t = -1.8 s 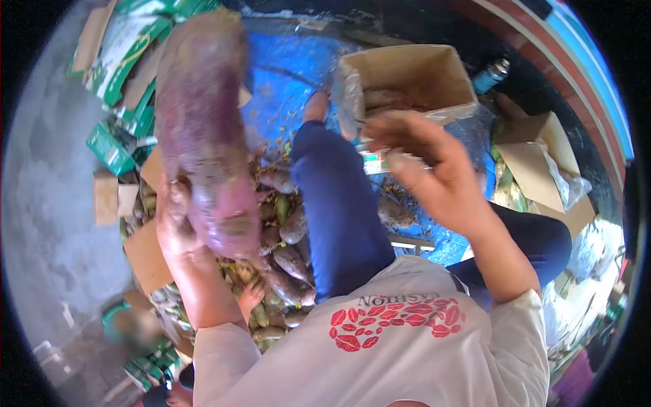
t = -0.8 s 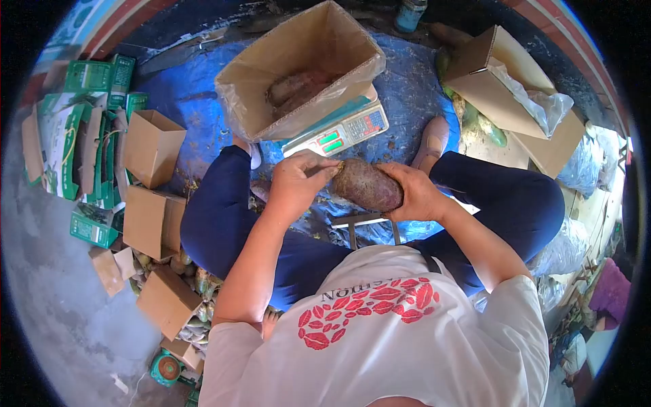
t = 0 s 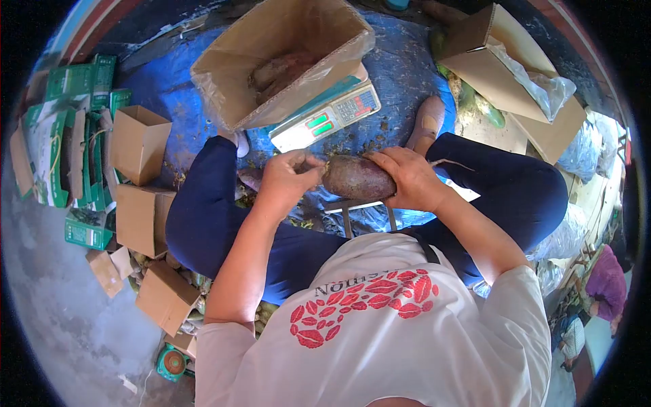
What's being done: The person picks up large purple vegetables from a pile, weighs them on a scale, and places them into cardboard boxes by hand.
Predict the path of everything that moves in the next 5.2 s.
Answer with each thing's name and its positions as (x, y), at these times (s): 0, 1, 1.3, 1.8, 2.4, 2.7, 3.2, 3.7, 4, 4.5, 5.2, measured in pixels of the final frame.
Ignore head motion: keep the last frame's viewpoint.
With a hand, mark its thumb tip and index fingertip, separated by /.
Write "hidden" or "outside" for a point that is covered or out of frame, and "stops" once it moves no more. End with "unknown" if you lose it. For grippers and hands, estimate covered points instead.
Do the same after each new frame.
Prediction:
long purple radish: (361, 178) (361, 173) (349, 178) (348, 182) (356, 193) (344, 189) (344, 188) (345, 185) (343, 183) (339, 182) (270, 58)
left hand: (323, 169)/(321, 168) (313, 183)/(313, 160) (343, 184)/(332, 158) (340, 204)/(330, 162) (330, 188)/(327, 165) (312, 172)/(309, 164) (316, 172)/(309, 162) (334, 183)/(319, 159) (330, 179)/(314, 157) (315, 158)/(314, 157) (285, 145)/(262, 98)
right hand: (389, 194)/(372, 155) (388, 195)/(377, 152) (372, 195)/(360, 155) (376, 186)/(372, 157) (382, 169)/(374, 168) (389, 194)/(381, 172) (386, 186)/(379, 173) (382, 187)/(373, 172) (385, 192)/(373, 165) (373, 205)/(357, 153) (313, 46)/(280, 22)

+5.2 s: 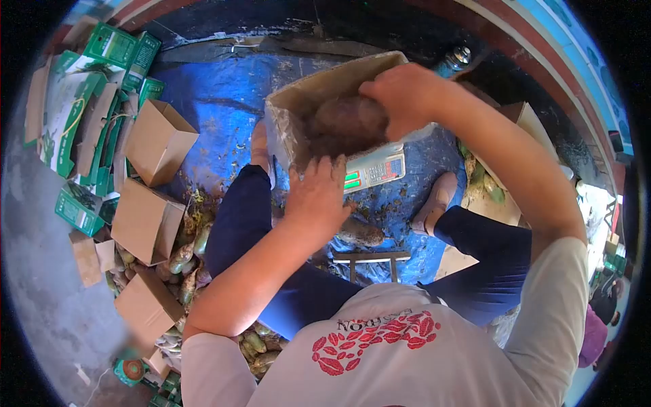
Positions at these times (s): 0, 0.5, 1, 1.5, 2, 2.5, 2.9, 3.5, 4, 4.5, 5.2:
long purple radish: (351, 119) (322, 115) (343, 104) (336, 115) stops
left hand: (349, 204)/(340, 156) (352, 207)/(339, 157) (353, 203)/(339, 155) (351, 198)/(339, 158) (197, 187)/(190, 163) (245, 277)/(239, 273) (250, 307)/(243, 304) (273, 289)/(263, 281) (312, 313)/(308, 302) (324, 351)/(317, 351) (321, 326)/(309, 322)
right hand: (401, 128)/(373, 91) (345, 121)/(336, 101) (310, 129)/(310, 124) (376, 119)/(374, 107) (418, 217)/(422, 218) (401, 241)/(400, 233) (409, 243)/(413, 234) (410, 241)/(415, 234) (411, 245)/(413, 239) unknown

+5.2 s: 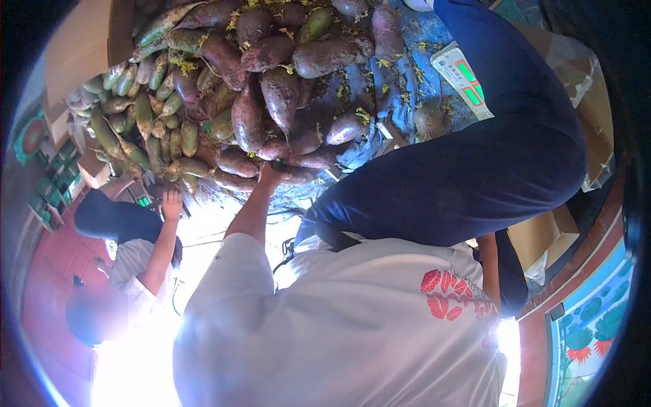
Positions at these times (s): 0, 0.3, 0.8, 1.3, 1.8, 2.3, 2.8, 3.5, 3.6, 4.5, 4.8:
plump muddy purple radish: (238, 163) (238, 163) (240, 164) (248, 163) (243, 164) hidden (530, 243) (517, 230) (518, 231) (504, 216) (507, 218)
left hand: (291, 172)/(277, 156) (288, 174)/(274, 159) (238, 168)/(219, 167) (244, 152)/(229, 151) (248, 172)/(224, 138) unknown

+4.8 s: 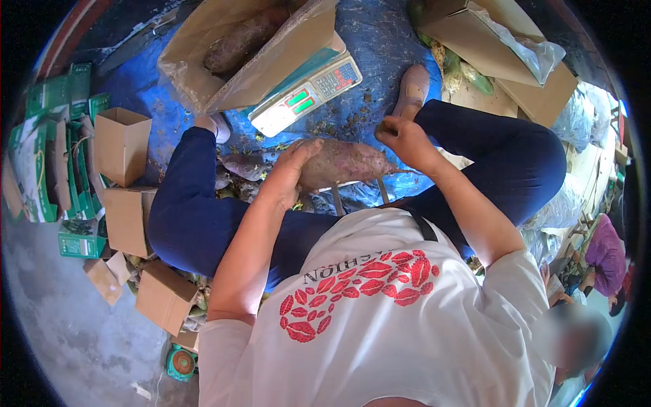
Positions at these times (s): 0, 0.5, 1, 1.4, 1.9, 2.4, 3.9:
plump muddy purple radish: (341, 164) (338, 158) (348, 157) (334, 152) (348, 141) (330, 146) (288, 31)
left hand: (319, 141)/(320, 145) (304, 134)/(320, 151) (312, 130)/(324, 126) (294, 130)/(310, 131) (297, 136)/(300, 143) (322, 149)/(303, 128) (257, 118)/(226, 77)
right hand: (378, 131)/(382, 131) (360, 184)/(351, 138) (365, 139)/(352, 165) (359, 184)/(345, 134) (364, 159)/(354, 137) (351, 182)/(346, 134) (287, 29)/(293, 28)

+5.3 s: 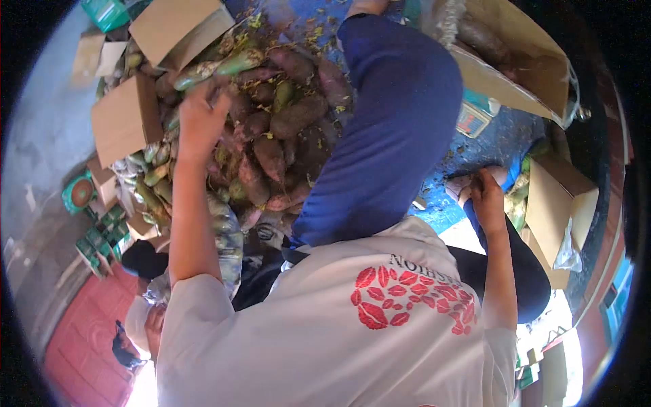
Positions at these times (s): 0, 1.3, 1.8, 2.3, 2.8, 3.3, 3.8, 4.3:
thick purple radish with a thin root: (253, 182) (253, 182) (253, 182) (266, 164) (271, 166) (236, 120) (482, 266) (479, 205)
tapered purple radish: (270, 160) (282, 158) (316, 158) (316, 158) (316, 158) (316, 158) hidden hidden
left hand: (224, 93)/(213, 80) (296, 160)/(272, 149) (279, 173)/(260, 163) (272, 147)/(258, 149) (264, 161)/(273, 161) (209, 127)/(237, 109) (492, 266)/(491, 200) (468, 170)/(463, 162)
right hand: (474, 185)/(474, 173) (461, 189)/(462, 175) (459, 194)/(461, 182) (466, 194)/(466, 182) (461, 189)/(461, 175) (492, 160)/(495, 145) (499, 269)/(524, 286) (467, 236)/(491, 195)

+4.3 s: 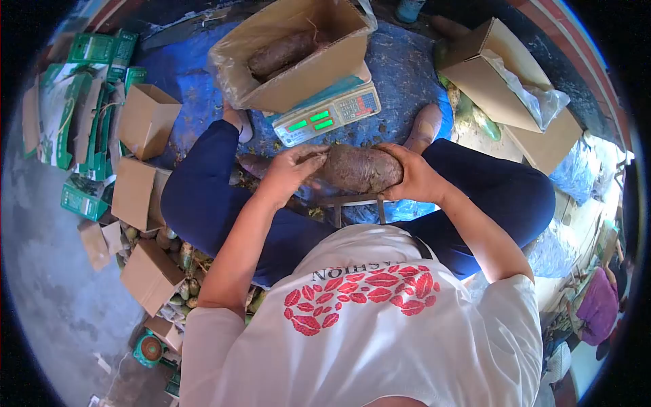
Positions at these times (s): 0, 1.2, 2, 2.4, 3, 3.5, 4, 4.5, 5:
thick purple radish with a thin root: (361, 169) (366, 170) (359, 174) (359, 175) (355, 173) (352, 176) (347, 164) (351, 170) (343, 157)
left hand: (323, 158)/(326, 152) (326, 164)/(327, 161) (349, 179)/(344, 152) (348, 178)/(342, 155) (349, 184)/(342, 155) (347, 184)/(341, 155) (329, 175)/(324, 141) (330, 168)/(328, 145) (309, 144)/(312, 142)
right hand: (385, 198)/(378, 148) (388, 198)/(375, 159) (375, 164)/(368, 162) (373, 161)/(365, 166) (379, 183)/(367, 165) (375, 170)/(368, 164) (372, 165)/(365, 154) (374, 161)/(370, 160) (382, 170)/(375, 164)

